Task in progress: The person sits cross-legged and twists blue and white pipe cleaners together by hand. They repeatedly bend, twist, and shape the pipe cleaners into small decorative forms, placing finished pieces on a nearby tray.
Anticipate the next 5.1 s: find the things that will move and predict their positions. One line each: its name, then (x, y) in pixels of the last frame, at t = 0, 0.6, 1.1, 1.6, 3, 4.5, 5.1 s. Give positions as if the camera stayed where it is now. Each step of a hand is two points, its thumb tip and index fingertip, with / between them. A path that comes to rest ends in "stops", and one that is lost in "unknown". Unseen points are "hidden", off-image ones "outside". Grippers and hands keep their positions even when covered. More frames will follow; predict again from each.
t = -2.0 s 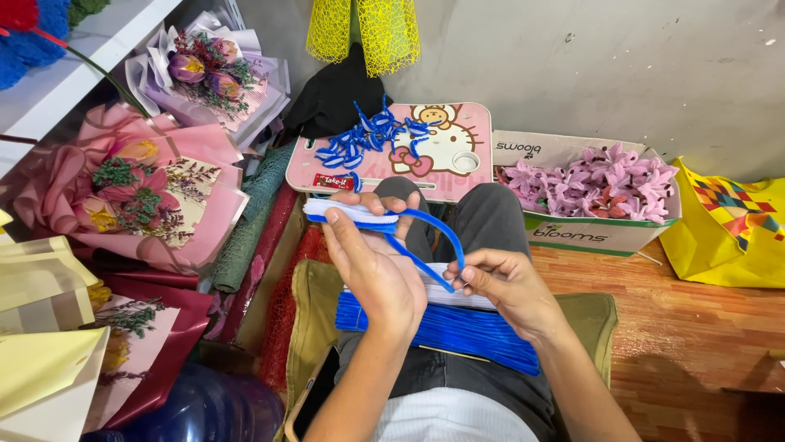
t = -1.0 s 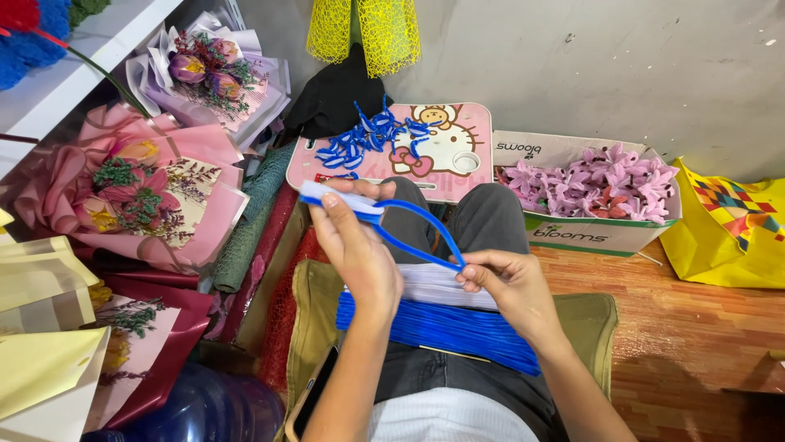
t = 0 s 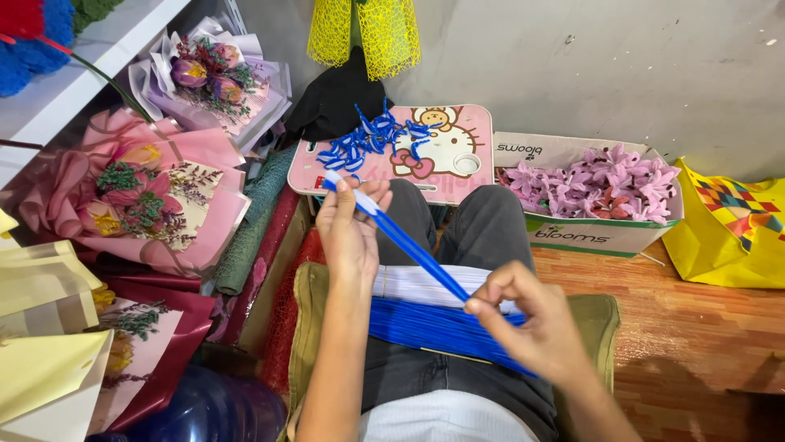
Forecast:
blue and white pipe cleaner piece: (381, 219) (473, 252) (491, 250) (487, 253) (473, 238) (481, 251) (493, 240)
left hand: (342, 182)/(357, 181) (451, 211)/(467, 211) (496, 229)/(500, 227) (485, 235)/(485, 230) (482, 221)/(471, 216) (503, 255)/(486, 253) (497, 240)/(508, 224)
right hand: (471, 306)/(490, 307) (487, 276)/(473, 263) (506, 276)/(493, 274) (495, 269)/(491, 274) (492, 255)/(490, 251) (490, 259)/(490, 246) (499, 241)/(505, 243)

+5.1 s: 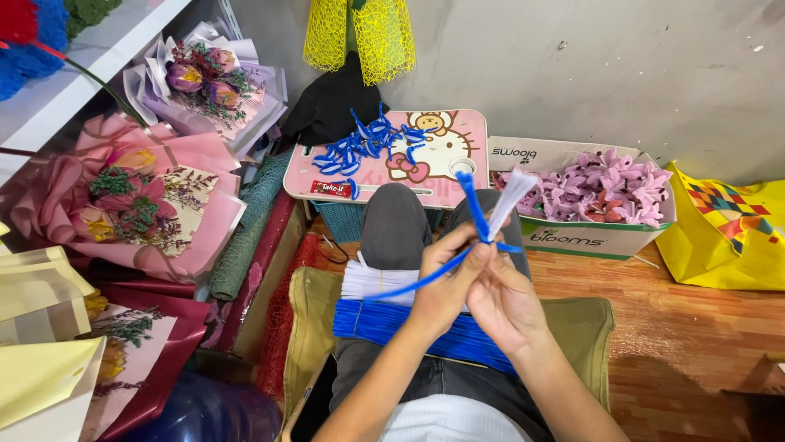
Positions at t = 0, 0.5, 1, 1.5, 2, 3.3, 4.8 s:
blue and white pipe cleaner piece: (486, 242) (477, 238) (467, 241) (479, 262) (481, 257) (472, 252) (434, 232)
left hand: (489, 242)/(500, 226) (478, 243)/(486, 225) (465, 234)/(475, 237) (479, 246)/(493, 255) (482, 251)/(492, 272) (479, 249)/(481, 249) (435, 226)/(440, 232)
right hand: (492, 243)/(497, 245) (500, 237)/(517, 220) (496, 262)/(498, 273) (540, 269)/(527, 289) (547, 234)/(554, 185) (532, 237)/(534, 222) unknown

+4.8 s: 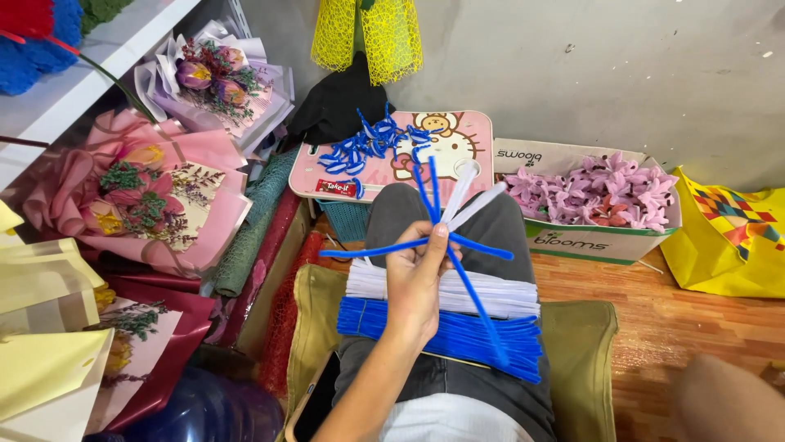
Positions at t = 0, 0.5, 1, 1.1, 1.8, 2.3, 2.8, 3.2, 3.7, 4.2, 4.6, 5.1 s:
blue and white pipe cleaner piece: (442, 232) (444, 236) (452, 239) (454, 243) (511, 291) (512, 278) (461, 250) (434, 236) (443, 242) (476, 274) (490, 289) (503, 294)
thin wooden stick: (456, 360) (456, 360) (456, 360) (456, 360) (456, 360) (456, 360) (456, 360) (456, 360) (452, 355) (530, 285) (548, 256) (622, 220)
left hand: (442, 226)/(447, 232) (452, 229)/(449, 234) (459, 236)/(458, 241) (460, 239)/(459, 245) (514, 294)/(506, 317) (513, 280)/(514, 281) (469, 245)/(468, 240) (437, 234)/(440, 226) (447, 239)/(453, 233) (484, 276)/(488, 272) (496, 294)/(487, 291) (506, 293)/(499, 304)

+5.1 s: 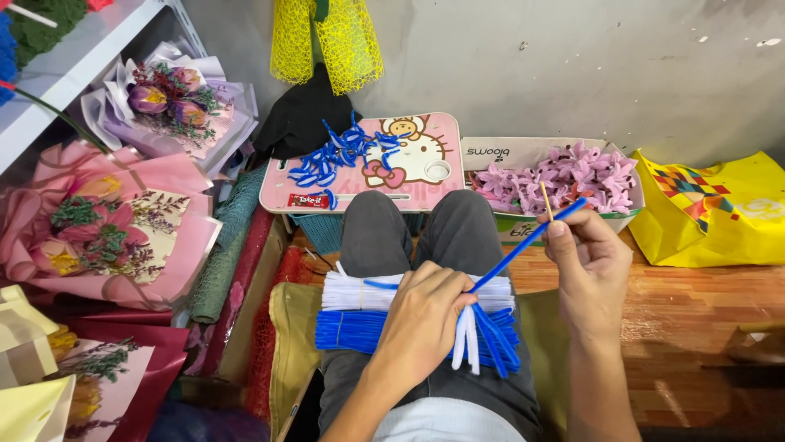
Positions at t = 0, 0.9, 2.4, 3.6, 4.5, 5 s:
blue and white pipe cleaner piece: (470, 293) (449, 277) (444, 283) (467, 274) (454, 250) (456, 253)
thin wooden stick: (551, 216) (560, 207) (538, 206) (514, 372) (457, 365) (469, 342)
left hand: (472, 292)/(466, 304) (457, 281)/(453, 273) (429, 285)/(440, 288) (456, 264)/(466, 277) (445, 223)/(442, 244) (434, 235)/(447, 256)
right hand: (555, 223)/(553, 228) (555, 217)/(549, 216) (537, 215)/(534, 210) (512, 366)/(519, 351) (466, 366)/(477, 364) (512, 317)/(505, 324)

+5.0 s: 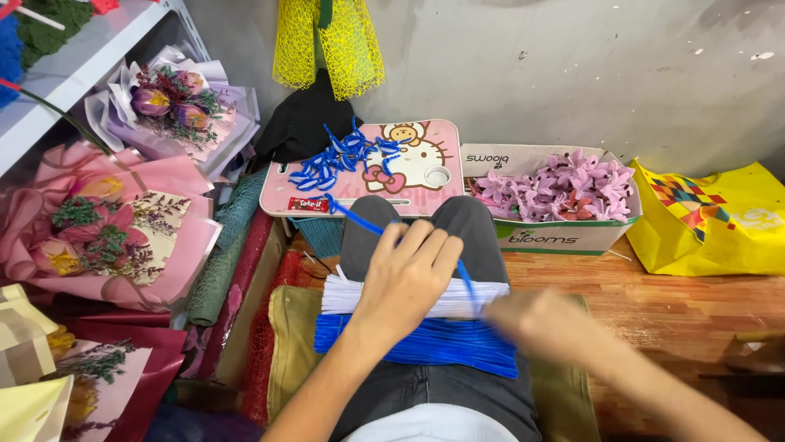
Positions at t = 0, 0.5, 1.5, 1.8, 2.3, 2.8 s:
blue and white pipe cleaner piece: (454, 258) (468, 277) (482, 290) (480, 287) (480, 296) (473, 291)
thin wooden stick: (465, 346) (478, 328) (506, 343) (496, 328) (501, 332) hidden
left hand: (432, 240)/(444, 260) (463, 250)/(462, 281) (482, 280)/(483, 294) (468, 263)/(470, 287) (470, 289)/(479, 304) (474, 277)/(480, 293)
right hand: (508, 322)/(502, 329) (505, 337)/(516, 345) (528, 346)/(517, 345) (505, 333)/(529, 336) (516, 332)/(516, 335) (519, 319)/(523, 322)

